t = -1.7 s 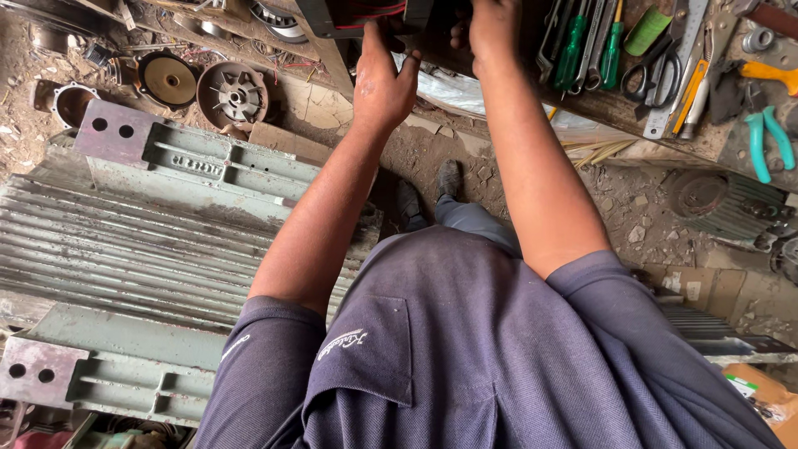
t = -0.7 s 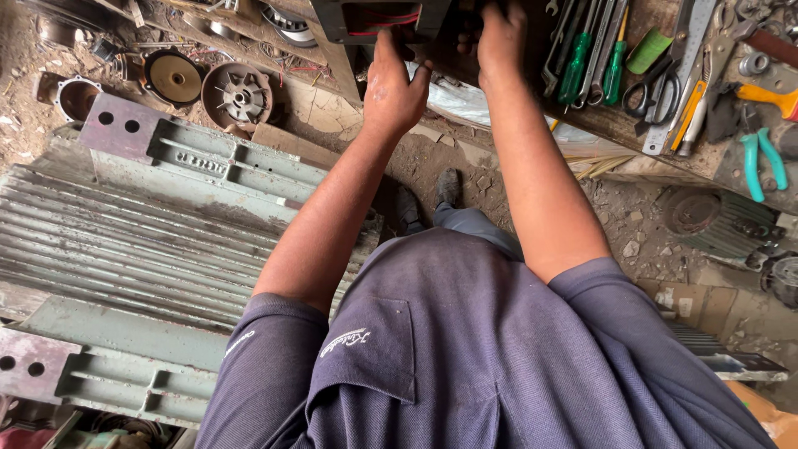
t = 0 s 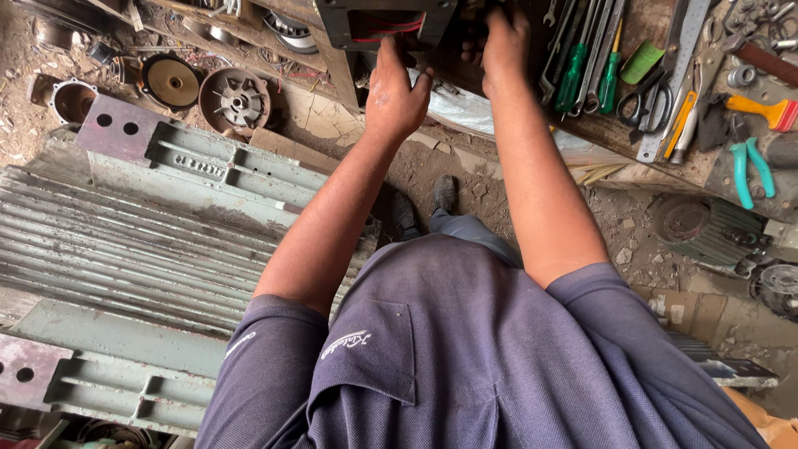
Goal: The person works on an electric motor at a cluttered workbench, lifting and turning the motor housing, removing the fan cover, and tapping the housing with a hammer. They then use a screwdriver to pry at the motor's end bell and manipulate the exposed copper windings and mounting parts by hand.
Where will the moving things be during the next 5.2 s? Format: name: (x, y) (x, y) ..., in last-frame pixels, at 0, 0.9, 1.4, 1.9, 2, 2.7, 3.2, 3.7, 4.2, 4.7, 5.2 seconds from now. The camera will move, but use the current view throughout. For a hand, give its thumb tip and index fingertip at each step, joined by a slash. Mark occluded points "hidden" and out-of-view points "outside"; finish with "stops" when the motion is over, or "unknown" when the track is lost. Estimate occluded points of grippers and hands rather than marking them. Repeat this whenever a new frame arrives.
pale green finned electric motor: (387, 15) (387, 5) outside outside outside outside outside outside outside outside outside
left hand: (427, 72)/(400, 38) (426, 73)/(398, 39) (426, 72)/(395, 38) (420, 72)/(392, 39) (419, 72)/(391, 40) (417, 74)/(390, 40) (417, 73)/(388, 39) (398, 77)/(366, 41) (392, 77)/(362, 44) (399, 76)/(369, 44) (402, 72)/(372, 44)
right hand: outside outside outside outside/(464, 0) outside/(462, 2) (471, 0)/(463, 6) (465, 1)/(458, 10) (441, 12)/(436, 13) (437, 11)/(431, 15) (443, 9)/(438, 11) (442, 6)/outside

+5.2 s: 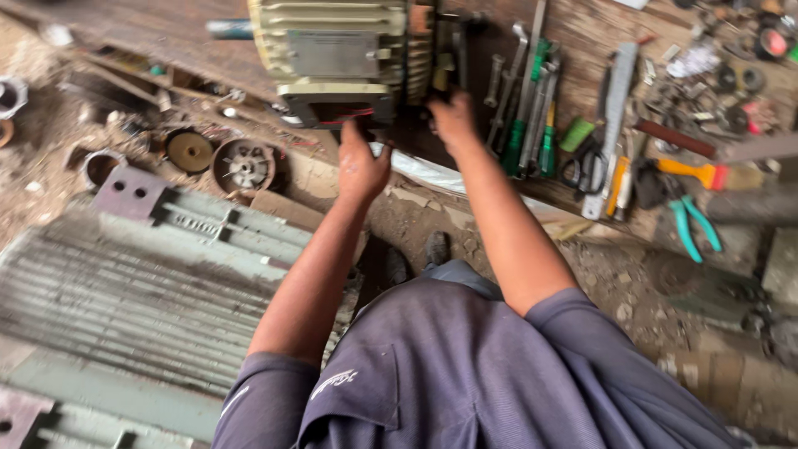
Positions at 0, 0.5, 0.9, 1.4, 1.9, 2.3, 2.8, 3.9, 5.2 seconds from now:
pale green finned electric motor: (339, 50) (319, 41) (307, 39) (318, 22) (318, 22) (318, 22) (319, 79) (331, 47) (351, 75)
small steel bolt: hidden hidden hidden hidden hidden (428, 8) (406, 20) outside (422, 8)
left hand: (389, 142)/(362, 120) (376, 145)/(346, 121) (368, 152)/(340, 131) (309, 124)/(279, 109) (308, 69)/(272, 48) (364, 0)/outside outside outside outside
right hand: (421, 90)/(419, 84) (408, 94)/(402, 99) (526, 90)/(527, 88) (619, 76)/(633, 63) (633, 44)/(659, 35) (442, 9)/(447, 2) (394, 23)/(391, 6) (397, 15)/outside outside

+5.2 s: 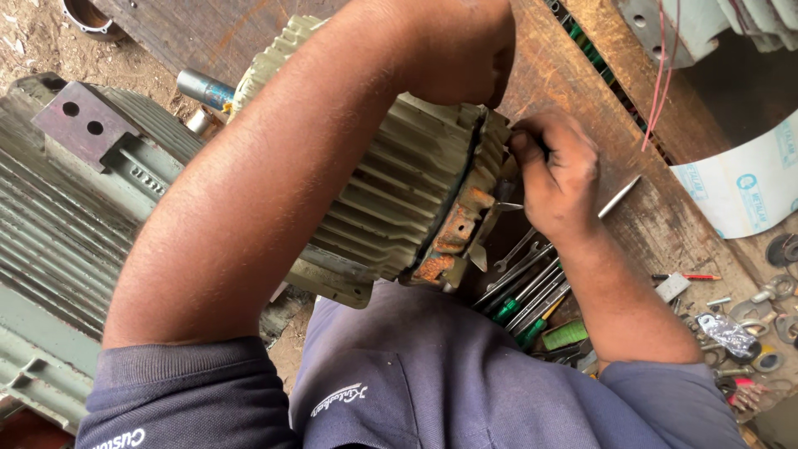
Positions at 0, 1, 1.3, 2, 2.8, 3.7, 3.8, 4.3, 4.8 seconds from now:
pale green finned electric motor: (380, 187) (377, 167) (376, 170) (376, 169) (374, 168) (370, 167) (372, 167) (362, 162) (366, 155)
small steel bolt: (509, 147) (500, 130) (505, 132) hidden hidden hidden hidden hidden hidden
left hand: (481, 85)/(492, 78) (474, 74)/(490, 79) (478, 72)/(496, 72) (477, 78)/(495, 77) (472, 78)/(489, 75) (472, 73)/(486, 77) (472, 75)/(486, 77) (468, 73)/(481, 74) (462, 70)/(476, 75)
right hand: (519, 134)/(521, 137) (515, 123)/(517, 119) (517, 120)/(518, 118) (518, 125)/(519, 118) (514, 113)/(511, 108) (512, 116)/(511, 115) (512, 118)/(514, 115) (503, 122)/(508, 114) (504, 122)/(511, 109)

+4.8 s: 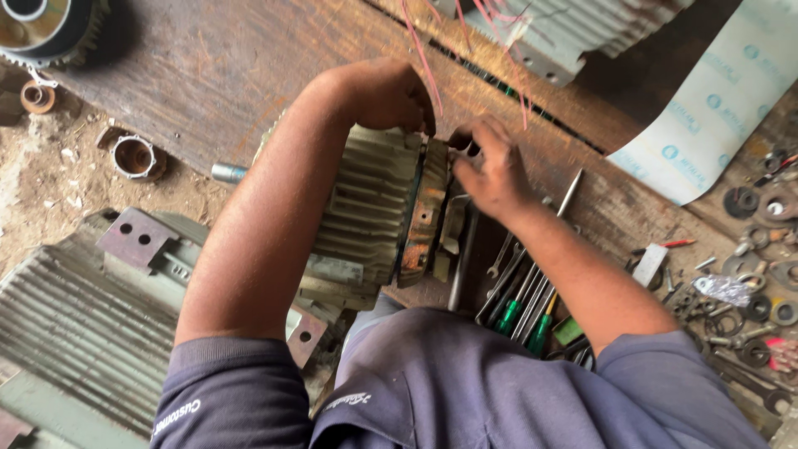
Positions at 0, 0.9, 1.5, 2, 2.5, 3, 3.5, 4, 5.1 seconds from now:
pale green finned electric motor: (359, 206) (367, 187) (367, 190) (366, 188) (366, 192) (362, 197) (360, 198) (363, 200) (347, 208)
left hand: (416, 126)/(429, 127) (414, 110)/(431, 113) (416, 110)/(431, 114) (422, 108)/(435, 115) (420, 113)/(435, 118) (413, 117)/(429, 120) (415, 120)/(432, 123) (419, 119)/(432, 119) (449, 147)/(443, 115)
right hand: (457, 153)/(460, 142) (454, 138)/(458, 121) (454, 136)/(454, 127) (459, 139)/(459, 127) (456, 139)/(455, 131) (458, 149)/(456, 134) (454, 144)/(454, 136) (461, 155)/(462, 135) (667, 286)/(677, 277)

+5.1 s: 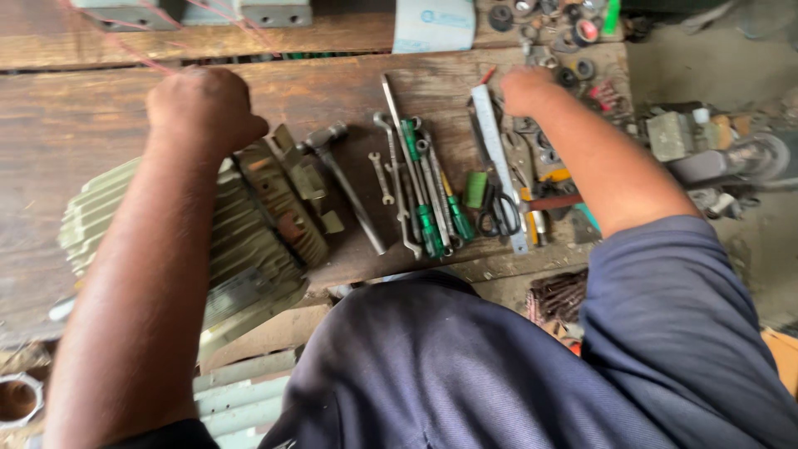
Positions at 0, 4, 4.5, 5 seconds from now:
small steel bolt: hidden hidden (393, 312) (348, 303)

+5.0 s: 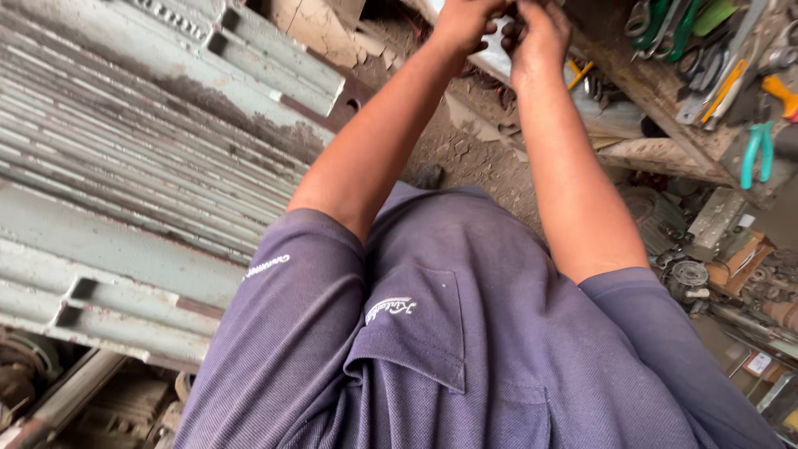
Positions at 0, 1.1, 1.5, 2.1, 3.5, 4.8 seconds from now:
small steel bolt: (509, 10) (524, 7) (530, 5) hidden (552, 12) hidden
right hand: outside outside outside outside (546, 12)/(556, 1) (481, 73)/(491, 50)

